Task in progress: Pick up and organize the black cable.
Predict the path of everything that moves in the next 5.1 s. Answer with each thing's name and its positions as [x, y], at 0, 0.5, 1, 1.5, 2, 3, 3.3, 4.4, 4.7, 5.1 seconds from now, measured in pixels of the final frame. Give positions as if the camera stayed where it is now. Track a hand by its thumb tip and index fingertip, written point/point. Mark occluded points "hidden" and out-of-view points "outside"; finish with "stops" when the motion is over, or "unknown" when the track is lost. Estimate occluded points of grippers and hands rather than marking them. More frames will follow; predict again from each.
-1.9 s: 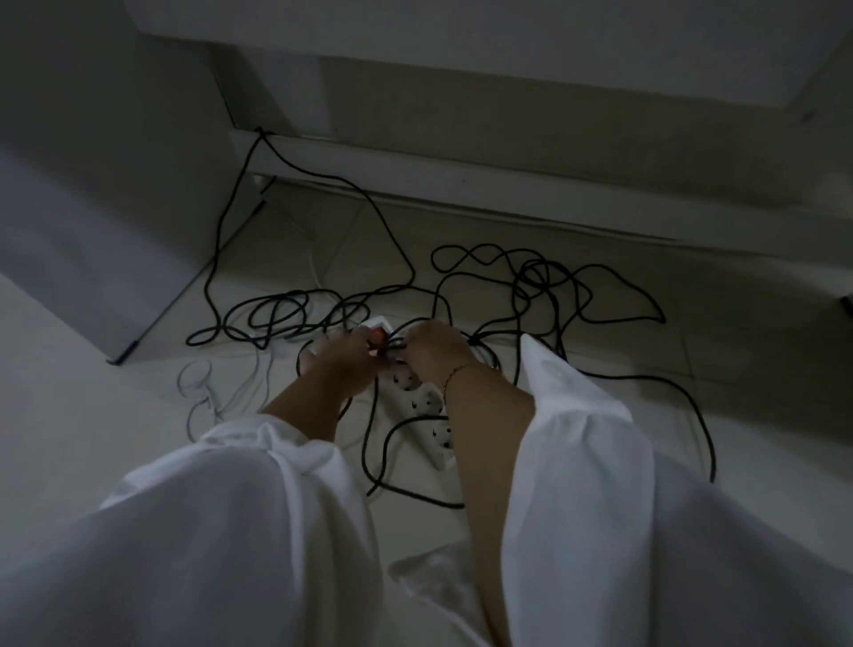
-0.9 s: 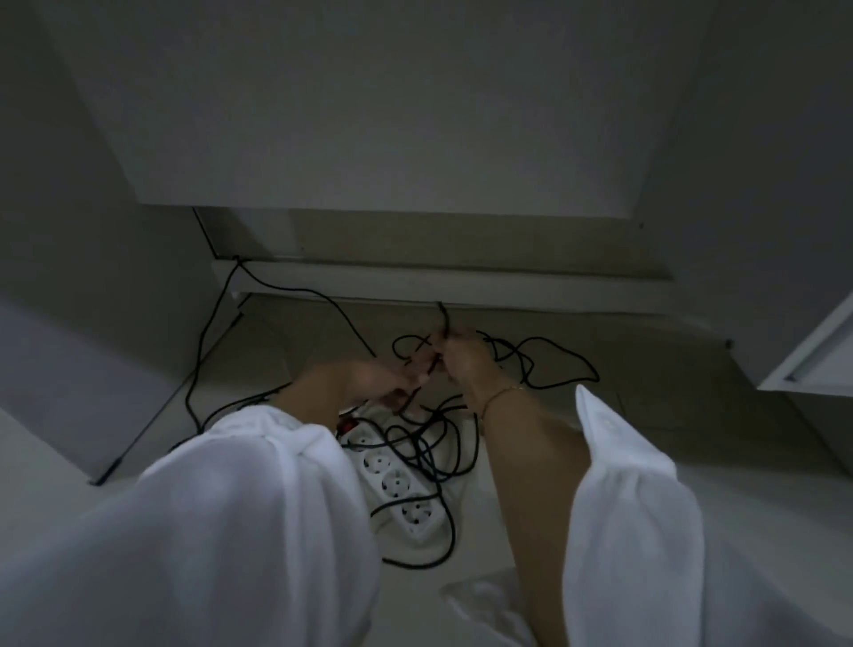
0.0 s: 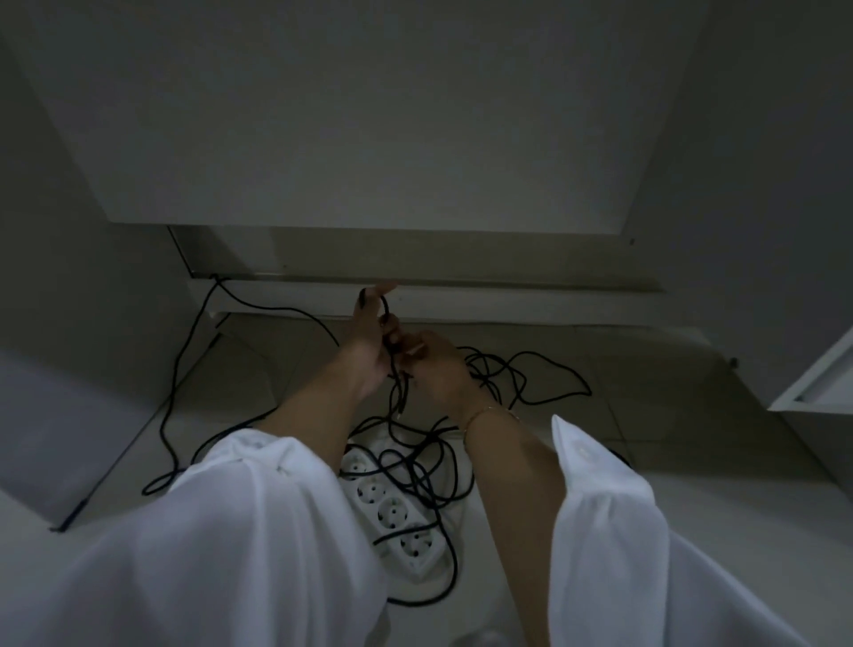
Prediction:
long black cable: [395, 363] [409, 339] [420, 342] [392, 346] [386, 357] [401, 343] [406, 344] [395, 327] [418, 341] [432, 337]
left hand: [370, 292]/[398, 289] [425, 334]/[434, 350] [419, 335]/[425, 364] [387, 319]/[405, 325] [387, 356]/[396, 370] [406, 330]/[410, 364] [420, 338]/[414, 372] [422, 326]/[419, 339] [444, 348]/[433, 363] [446, 340]/[434, 364]
right hand: [393, 354]/[393, 362] [413, 357]/[404, 352] [417, 338]/[409, 340] [390, 380]/[389, 374] [436, 364]/[428, 361] [445, 337]/[442, 349] [458, 301]/[463, 318] [409, 307]/[412, 307] [443, 296]/[447, 288] [462, 301]/[455, 302]

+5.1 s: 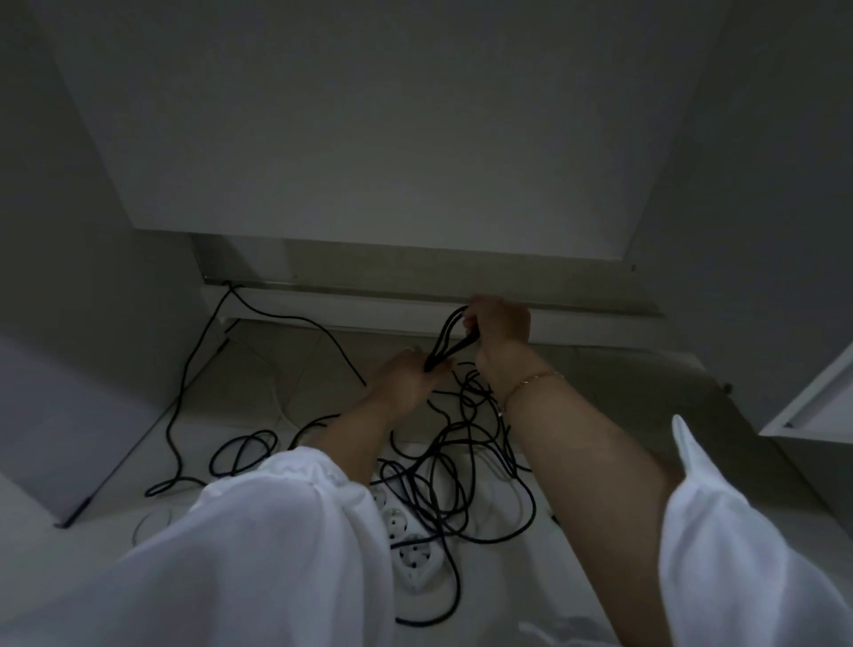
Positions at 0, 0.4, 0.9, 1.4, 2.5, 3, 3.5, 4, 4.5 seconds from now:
long black cable: [440, 351] [396, 316] [396, 342] [399, 361] [408, 333] [414, 353] [354, 352] [394, 328] [402, 332]
left hand: [453, 355]/[440, 377] [409, 308]/[410, 338] [408, 341]/[408, 362] [398, 365]/[381, 392] [414, 321]/[421, 358] [417, 366]/[418, 376] [360, 364]/[356, 370] [408, 322]/[415, 351] [423, 329]/[427, 341]
right hand: [469, 317]/[463, 318] [405, 348]/[401, 386] [418, 396]/[417, 377] [449, 325]/[463, 323] [463, 317]/[473, 331] [466, 304]/[455, 321] [430, 369]/[427, 381] [421, 374]/[420, 379] [412, 367]/[414, 367]

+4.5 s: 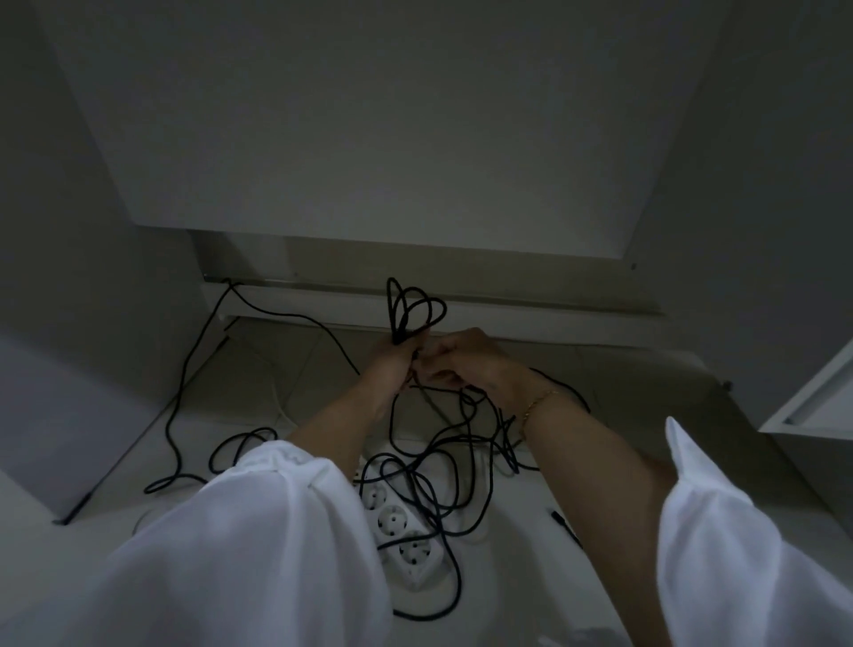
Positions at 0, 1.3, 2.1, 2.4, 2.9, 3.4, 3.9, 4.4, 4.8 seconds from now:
long black cable: [404, 330] [369, 318] [372, 391] [402, 373] [403, 350] [418, 354] [391, 335] [404, 330] [409, 332]
left hand: [425, 327]/[429, 339] [380, 303]/[388, 339] [370, 406]/[356, 429] [426, 384]/[392, 407] [419, 329]/[416, 378] [431, 363]/[431, 384] [405, 340]/[408, 357] [427, 341]/[425, 359] [427, 319]/[429, 353]
right hand: [414, 365]/[416, 364] [400, 380]/[395, 404] [458, 327]/[455, 320] [461, 311]/[460, 309] [479, 306]/[484, 308] [472, 289]/[474, 301] [410, 320]/[419, 343] [408, 316]/[415, 341] [428, 313]/[420, 329]

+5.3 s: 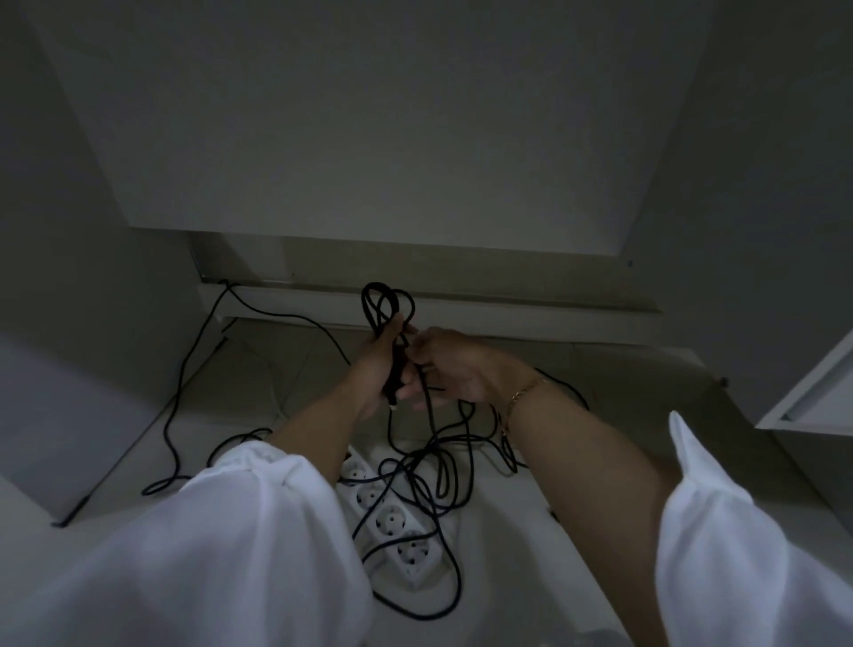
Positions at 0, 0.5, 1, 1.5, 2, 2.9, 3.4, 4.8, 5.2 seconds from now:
long black cable: [392, 336] [370, 326] [396, 357] [395, 341] [386, 357] [407, 332] [408, 325] [412, 355] [409, 349]
left hand: [399, 313]/[420, 341] [380, 309]/[400, 322] [410, 362]/[409, 373] [417, 343]/[420, 350] [414, 375]/[391, 393] [441, 335]/[435, 358] [438, 327]/[445, 338] [435, 357]/[433, 385] [428, 330]/[425, 374]
right hand: [409, 348]/[402, 358] [395, 395]/[420, 411] [414, 391]/[434, 388] [406, 343]/[451, 339] [444, 317]/[451, 323] [444, 294]/[430, 298] [432, 304]/[411, 332] [432, 325]/[455, 328] [438, 311]/[480, 325]

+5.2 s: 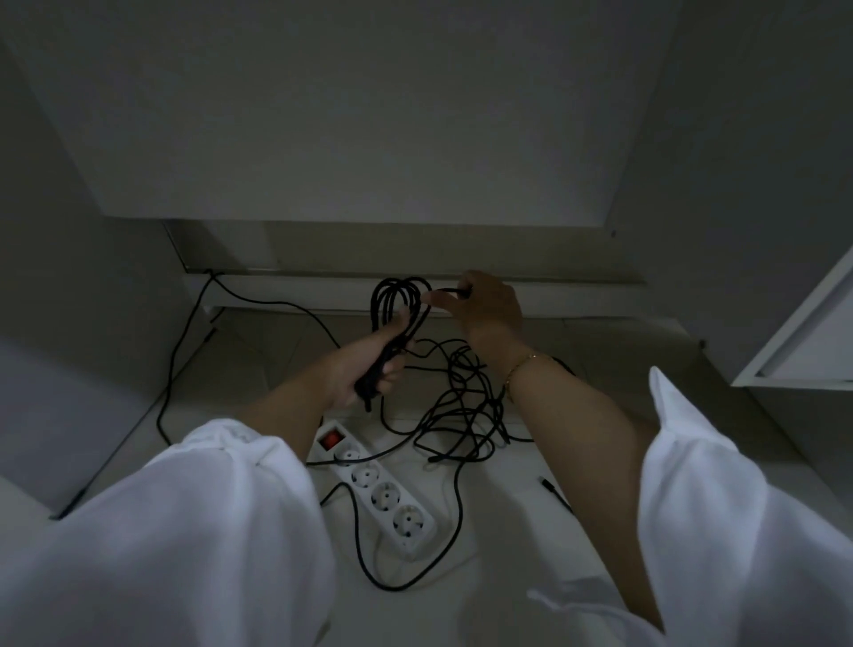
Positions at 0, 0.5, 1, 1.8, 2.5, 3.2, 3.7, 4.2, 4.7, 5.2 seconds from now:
long black cable: [393, 327] [330, 315] [375, 315] [356, 302] [350, 298] [368, 323] [385, 319] [332, 300] [363, 315] [360, 304]
left hand: [411, 307]/[410, 351] [353, 305]/[351, 334] [412, 305]/[410, 336] [379, 303]/[381, 323] [374, 293]/[379, 308] [384, 335]/[373, 353] [417, 331]/[404, 342] [352, 287]/[361, 307] [389, 316]/[391, 330] [399, 299]/[390, 318]
right hand: [421, 289]/[463, 301] [432, 333]/[428, 346] [408, 318]/[405, 341] [381, 341]/[374, 352] [370, 364]/[407, 374] [412, 313]/[418, 317] [402, 289]/[414, 294] [409, 355]/[418, 365] [407, 312]/[413, 339] [387, 311]/[392, 340]

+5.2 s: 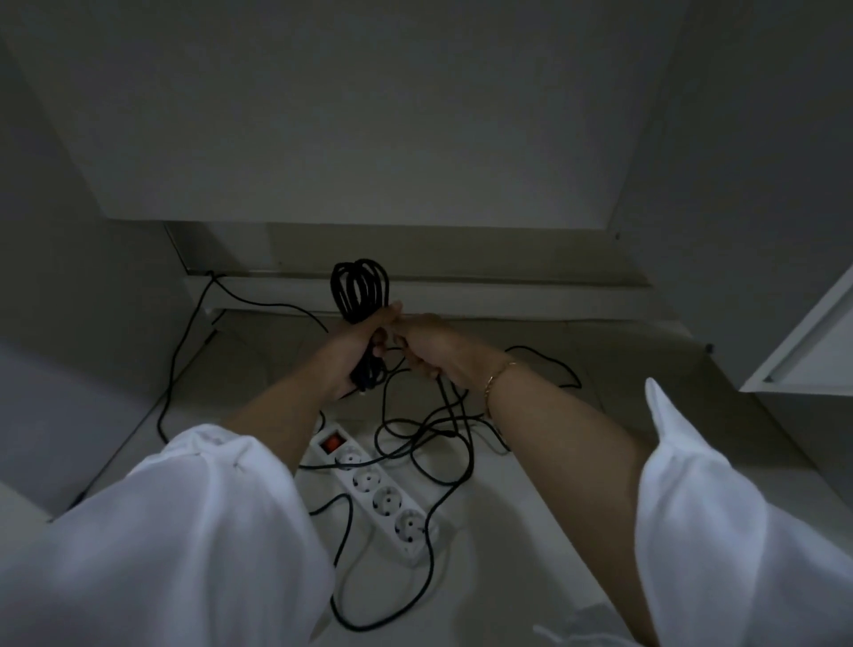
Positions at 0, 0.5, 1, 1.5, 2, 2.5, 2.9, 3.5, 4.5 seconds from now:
long black cable: [361, 307] [345, 307] [358, 351] [368, 329] [384, 325] [387, 337] [373, 320] [370, 328] [365, 315]
left hand: [400, 302]/[392, 322] [370, 309]/[374, 309] [379, 370]/[370, 380] [394, 339]/[392, 352] [403, 326]/[418, 337] [419, 349]/[412, 371] [396, 320]/[389, 346] [396, 329]/[385, 351] [395, 318]/[391, 344]
right hand: [389, 314]/[394, 344] [385, 362]/[400, 383] [405, 378]/[421, 388] [390, 368]/[398, 381] [408, 331]/[409, 339] [415, 361]/[405, 378] [426, 362]/[425, 356] [429, 323]/[415, 323] [435, 318]/[430, 324]

